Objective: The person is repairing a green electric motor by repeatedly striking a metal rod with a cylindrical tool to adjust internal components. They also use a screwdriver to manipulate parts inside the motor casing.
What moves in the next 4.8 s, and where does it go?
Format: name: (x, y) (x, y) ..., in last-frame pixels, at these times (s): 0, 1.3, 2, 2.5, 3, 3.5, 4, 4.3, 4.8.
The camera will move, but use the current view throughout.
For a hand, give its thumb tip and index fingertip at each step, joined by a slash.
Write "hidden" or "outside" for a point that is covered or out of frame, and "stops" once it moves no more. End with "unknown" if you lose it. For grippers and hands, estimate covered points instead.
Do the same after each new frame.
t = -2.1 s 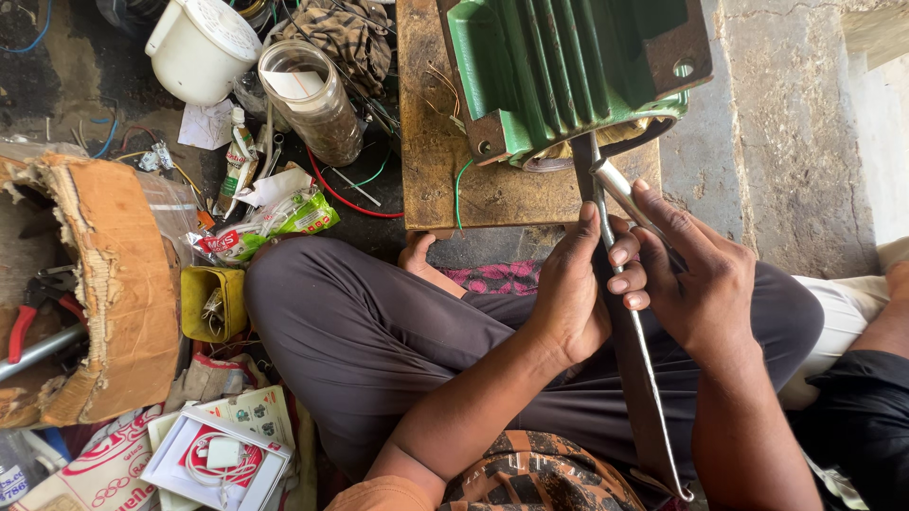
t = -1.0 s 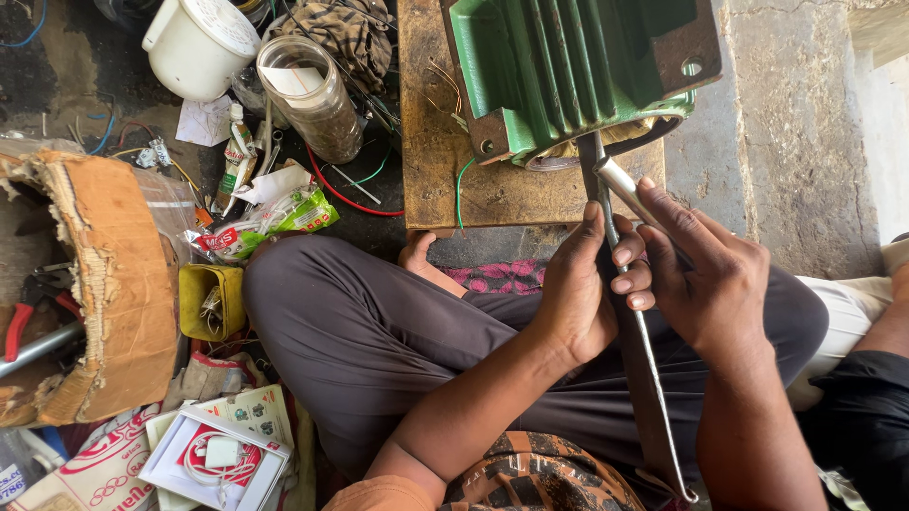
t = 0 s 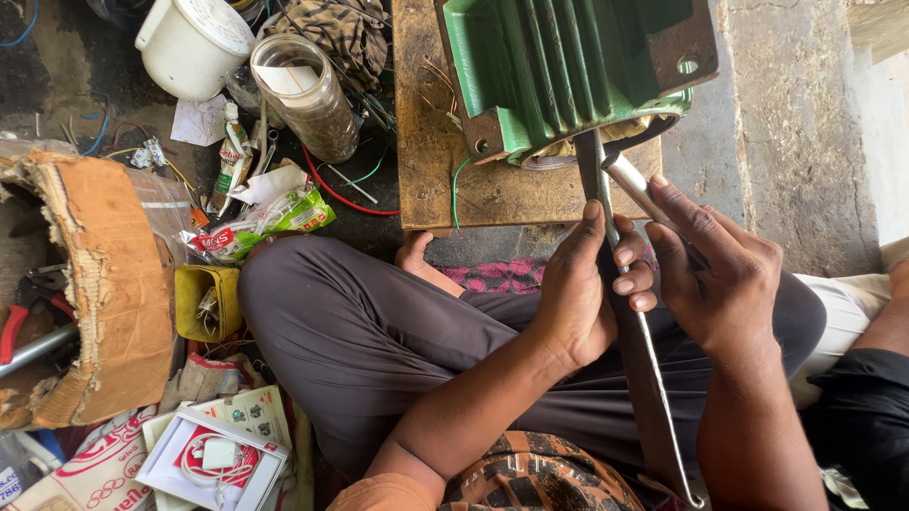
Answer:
right hand: (655, 227)/(661, 182) (641, 223)/(635, 173) (643, 216)/(643, 171) stops

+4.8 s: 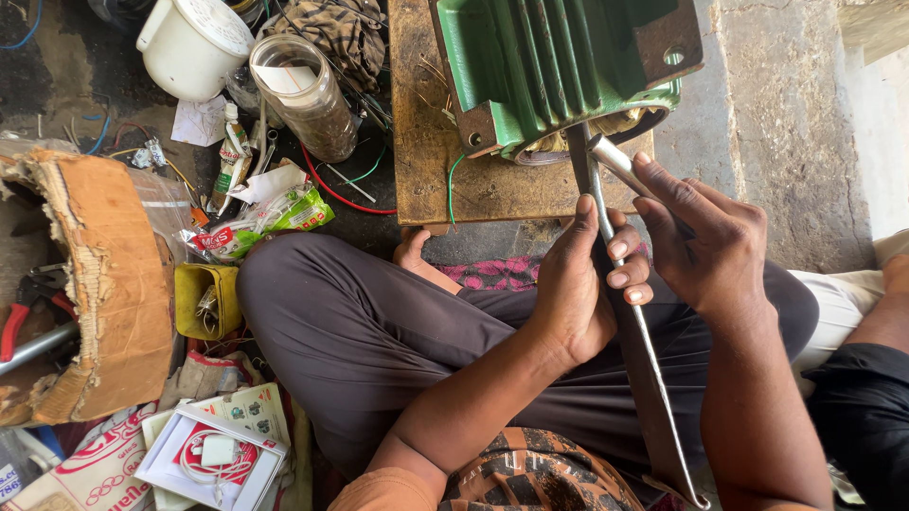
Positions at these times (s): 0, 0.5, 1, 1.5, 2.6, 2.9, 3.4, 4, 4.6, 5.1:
silver metal cylinder: (631, 175) (630, 172) (632, 173) (640, 173) (631, 172) (628, 170) (626, 170) (627, 171) (652, 170) (648, 169)
left hand: (578, 199)/(617, 222) (579, 197)/(619, 220) (578, 198)/(617, 221) (599, 219)/(628, 215) (589, 219)/(625, 219) stops
right hand: (640, 202)/(643, 154) (640, 201)/(643, 153) (640, 202)/(645, 155) (646, 204)/(652, 156) (636, 196)/(640, 152) (633, 196)/(638, 153) (633, 195)/(636, 150) (639, 194)/(638, 152) (662, 194)/(670, 154) (660, 193)/(671, 156)

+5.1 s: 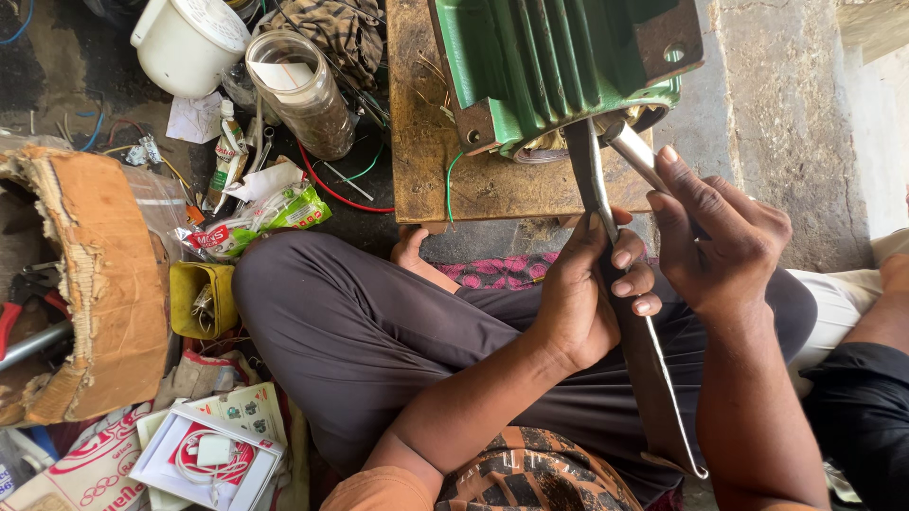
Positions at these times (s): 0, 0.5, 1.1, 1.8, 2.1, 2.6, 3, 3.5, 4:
silver metal cylinder: (648, 166) (627, 164) (633, 166) (630, 166) (630, 166) (629, 167) (628, 166) (628, 166) (659, 161)
right hand: (660, 191)/(670, 153) (638, 186)/(640, 147) (641, 190)/(642, 148) (635, 190)/(640, 145) (638, 192)/(641, 144) (636, 193)/(639, 146) (635, 195)/(639, 147) (634, 194)/(639, 147) (672, 181)/(675, 143)

